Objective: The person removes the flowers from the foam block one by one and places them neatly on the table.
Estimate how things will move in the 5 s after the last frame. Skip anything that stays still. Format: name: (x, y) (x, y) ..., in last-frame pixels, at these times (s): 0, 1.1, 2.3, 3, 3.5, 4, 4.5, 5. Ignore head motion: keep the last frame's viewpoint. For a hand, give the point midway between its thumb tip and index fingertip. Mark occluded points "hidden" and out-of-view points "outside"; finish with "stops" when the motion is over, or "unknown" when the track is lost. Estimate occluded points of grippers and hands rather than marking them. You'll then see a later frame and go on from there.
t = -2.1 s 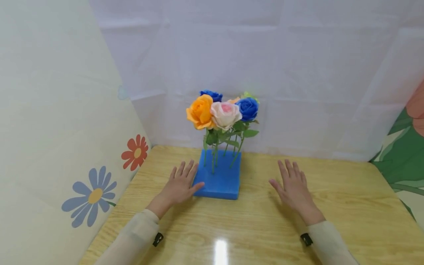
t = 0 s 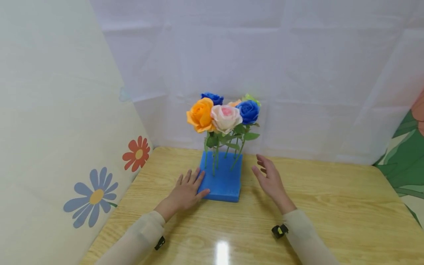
blue rose: (248, 113) (248, 113) (249, 113) (252, 114) (281, 102) (281, 93) (279, 102) (276, 111)
right hand: (240, 160) (229, 156) (223, 155) (225, 156) (232, 147) (242, 148) (249, 154) (252, 161)

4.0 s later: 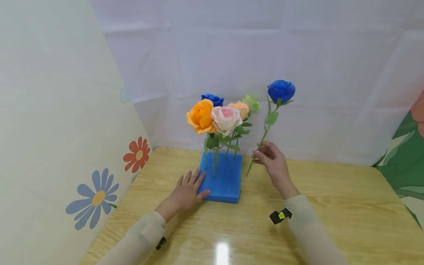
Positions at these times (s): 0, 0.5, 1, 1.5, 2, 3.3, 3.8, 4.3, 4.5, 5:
blue rose: (281, 94) (279, 103) (276, 112) (270, 124) (267, 134) (257, 155) (255, 159) stops
right hand: (242, 149) (248, 155) (252, 162) (252, 170) (250, 178) (243, 190) (240, 192) (237, 193) (238, 193) (240, 185)

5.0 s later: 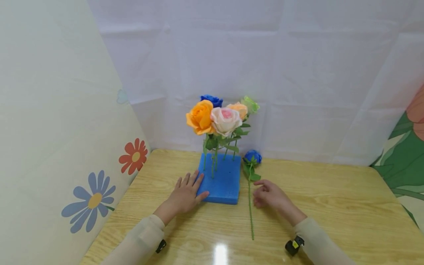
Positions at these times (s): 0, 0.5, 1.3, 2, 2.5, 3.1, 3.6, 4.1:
right hand: (239, 187) (233, 175) (219, 168) (208, 165) (203, 164) (200, 163) stops

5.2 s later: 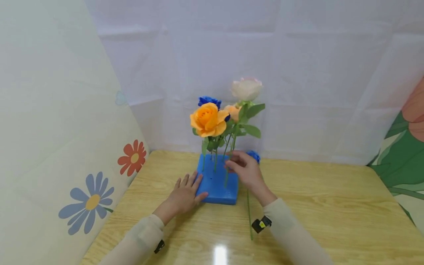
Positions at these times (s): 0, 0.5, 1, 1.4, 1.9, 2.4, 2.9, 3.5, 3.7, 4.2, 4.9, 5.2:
pale pink rose: (247, 91) (255, 98) (266, 106) (268, 112) (271, 121) (274, 130) (275, 137) (272, 145) (271, 148) (270, 154) (268, 159) (268, 159)
right hand: (213, 158) (226, 164) (236, 169) (243, 172) (248, 179) (253, 185) (256, 189) (256, 194) (256, 195) (257, 198) stops

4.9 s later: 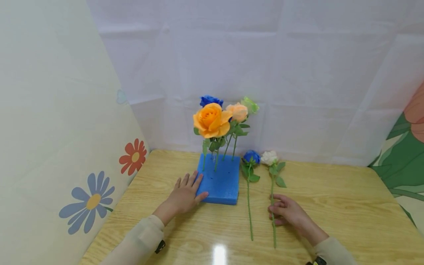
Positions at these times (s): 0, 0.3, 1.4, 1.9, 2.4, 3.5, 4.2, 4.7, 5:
right hand: (256, 200) (256, 201) (248, 184) (239, 174) (229, 166) (213, 155) (205, 156) (201, 157) (201, 156)

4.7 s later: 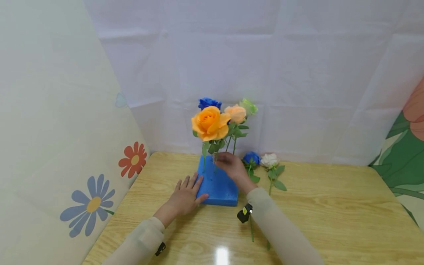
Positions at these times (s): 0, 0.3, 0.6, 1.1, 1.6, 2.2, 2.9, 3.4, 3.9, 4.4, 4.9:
large orange rose: (210, 124) (210, 124) (216, 119) (209, 110) (231, 110) (251, 112) (270, 117) (281, 123) (287, 132) (289, 142) (290, 151)
right hand: (201, 158) (201, 158) (201, 154) (207, 155) (222, 161) (239, 167) (255, 175) (266, 181) (275, 190) (280, 197) (283, 202)

